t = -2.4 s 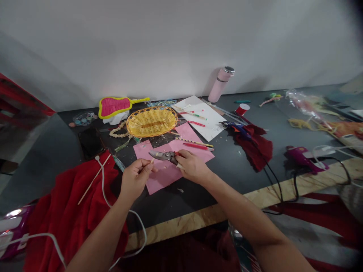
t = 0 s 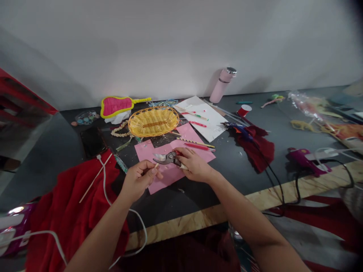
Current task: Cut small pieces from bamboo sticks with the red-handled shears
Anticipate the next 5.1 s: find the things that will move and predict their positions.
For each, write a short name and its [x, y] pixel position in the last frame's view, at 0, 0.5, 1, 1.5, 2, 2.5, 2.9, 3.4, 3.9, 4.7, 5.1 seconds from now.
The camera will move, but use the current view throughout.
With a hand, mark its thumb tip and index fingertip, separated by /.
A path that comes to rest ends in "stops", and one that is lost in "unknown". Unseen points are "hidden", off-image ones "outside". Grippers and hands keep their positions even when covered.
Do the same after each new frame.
red-handled pruning shears: [172, 157] [172, 157] [171, 156] [168, 160] [181, 149] stops
short bamboo stick: [155, 166] [155, 164] [154, 163] [153, 163] [153, 159] [152, 159] [149, 158] [147, 155] [154, 158] [157, 162] [157, 161]
left hand: [157, 168]/[157, 170] [157, 167]/[157, 169] [156, 165]/[156, 167] [155, 165]/[156, 167] [154, 164]/[154, 165] [153, 164]/[154, 166] [150, 162]/[152, 164] [148, 161]/[149, 153] [154, 163]/[156, 155] [158, 165]/[159, 157] [159, 166]/[159, 157]
right hand: [181, 166]/[173, 160] [181, 165]/[174, 159] [177, 165]/[172, 149] [177, 167]/[169, 152] [181, 156]/[182, 143] [163, 131]/[157, 129] [147, 124]/[147, 124] [160, 142]/[155, 144] [169, 165]/[166, 166] [167, 166]/[168, 166] [174, 157]/[170, 154]

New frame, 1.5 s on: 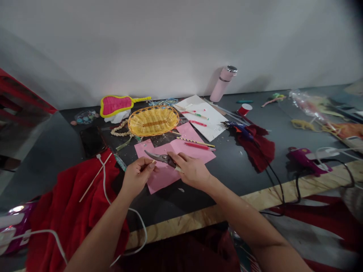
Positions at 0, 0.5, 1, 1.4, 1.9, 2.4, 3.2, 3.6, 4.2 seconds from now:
red-handled pruning shears: [168, 159] [182, 148] stops
short bamboo stick: [153, 162] [154, 159] [152, 159] [149, 158] [148, 155] [154, 158] [157, 161] stops
left hand: [155, 164]/[156, 166] [155, 163]/[155, 164] [153, 163]/[154, 165] [151, 161]/[152, 163] [148, 160]/[150, 152] [154, 162]/[156, 154] [159, 164]/[159, 156] stops
right hand: [177, 166]/[169, 151] [181, 155]/[183, 142] [164, 130]/[157, 128] [147, 123]/[148, 123] [160, 141]/[156, 143] [169, 164]/[167, 165] [167, 165]/[169, 165] [174, 156]/[170, 153] [183, 158]/[188, 155]

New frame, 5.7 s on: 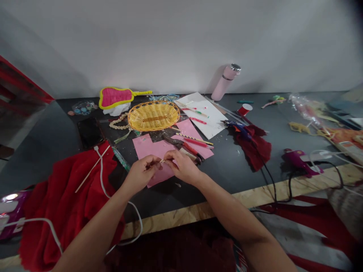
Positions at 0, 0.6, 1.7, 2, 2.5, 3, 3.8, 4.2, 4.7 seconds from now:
short bamboo stick: [161, 162] [161, 163] [161, 161] [162, 161] [162, 161] [162, 161] [157, 157] stops
right hand: [168, 161]/[164, 159] [167, 162]/[163, 160] [166, 161]/[164, 155] [166, 161]/[165, 155] [166, 161]/[165, 155] [167, 161]/[165, 155] [170, 159]/[163, 158] [185, 147]/[187, 146] [183, 151]/[186, 150]

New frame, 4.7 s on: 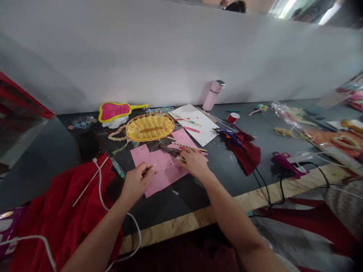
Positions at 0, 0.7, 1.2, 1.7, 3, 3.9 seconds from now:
red-handled pruning shears: [176, 153] [177, 144] [164, 156] [162, 160] stops
short bamboo stick: [154, 165] [150, 165] [142, 160] [144, 162] [144, 166] [146, 165]
left hand: [155, 168]/[155, 171] [152, 166]/[153, 169] [144, 161]/[146, 163] [146, 163]/[148, 165] [149, 165]/[152, 168] [148, 165]/[151, 169]
right hand: [179, 159]/[181, 158] [182, 156]/[181, 150] [179, 169]/[167, 161] [176, 172]/[166, 163] [171, 167]/[163, 154] [172, 169]/[162, 156]

